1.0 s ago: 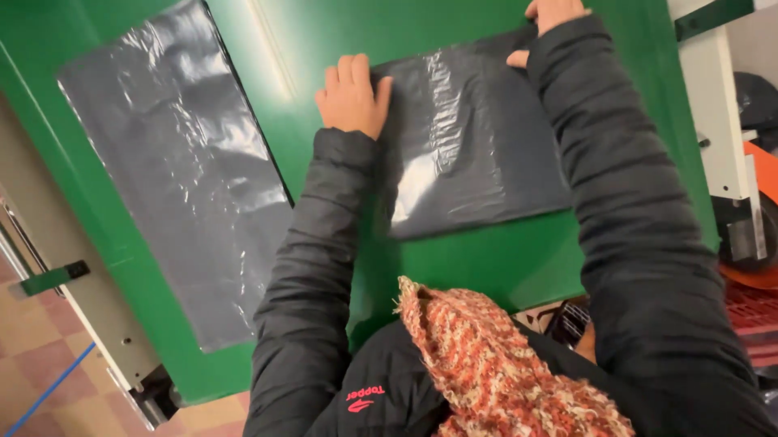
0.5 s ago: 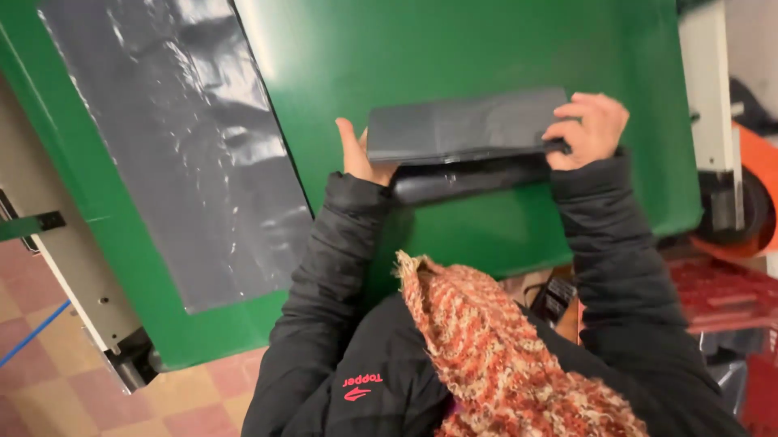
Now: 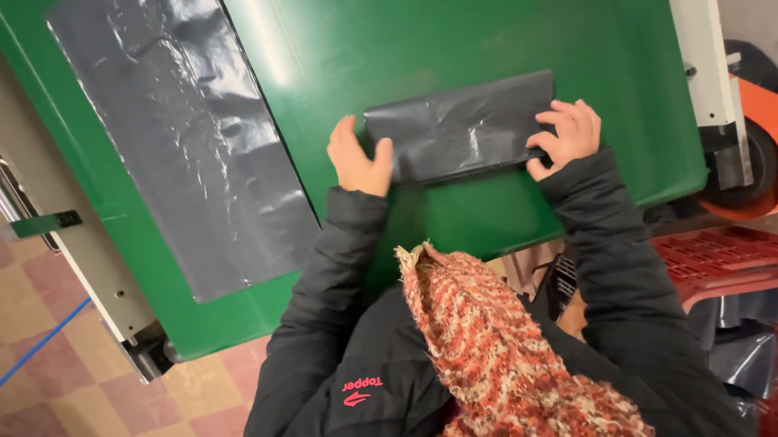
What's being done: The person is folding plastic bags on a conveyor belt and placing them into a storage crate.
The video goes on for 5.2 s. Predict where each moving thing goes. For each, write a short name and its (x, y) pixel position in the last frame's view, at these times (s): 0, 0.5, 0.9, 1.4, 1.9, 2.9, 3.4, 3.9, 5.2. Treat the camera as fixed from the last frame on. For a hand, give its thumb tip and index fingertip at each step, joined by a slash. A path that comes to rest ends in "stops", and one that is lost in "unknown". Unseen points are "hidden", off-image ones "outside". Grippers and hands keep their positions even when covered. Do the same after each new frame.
dark gray plastic bag: (459, 127) (468, 147) (485, 182) (498, 185) (554, 170) stops
dark gray plastic bag: (182, 140) (182, 140) (182, 140) (182, 140) (245, 175) (363, 109) (364, 95) (366, 138) (336, 159)
left hand: (384, 137)/(360, 116) (447, 195)/(432, 138) (448, 226)/(443, 223) (455, 173)/(442, 162) (330, 273)/(301, 243) (263, 83)/(255, 77) (268, 52)/(239, 33) (237, 143)/(278, 129) (284, 227)/(282, 222)
right hand: (534, 158)/(537, 146) (487, 138)/(511, 92) (463, 239)/(450, 216) (532, 197)/(524, 181) (371, 231)/(359, 211) (394, 38)/(394, 25) (367, 19)/outside (404, 147)/(397, 149) (339, 224)/(327, 173)

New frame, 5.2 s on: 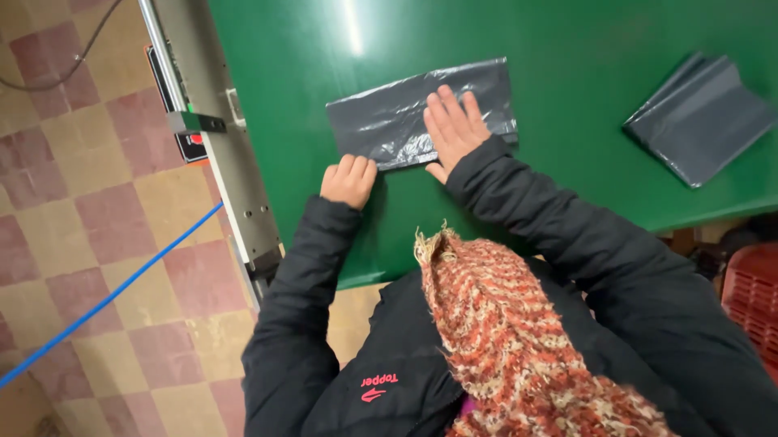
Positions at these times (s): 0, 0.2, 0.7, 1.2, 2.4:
dark gray plastic bag: (416, 117) (435, 127) (461, 128) (455, 120) (546, 108)
left hand: (369, 174)/(368, 169) (403, 199)/(400, 196) (420, 125)/(409, 138) (429, 110)/(406, 103) (518, 93)/(501, 78)
right hand: (429, 170)/(427, 110) (425, 195)/(409, 170) (482, 147)/(472, 139) (472, 138)/(467, 130) (547, 134)/(567, 108)

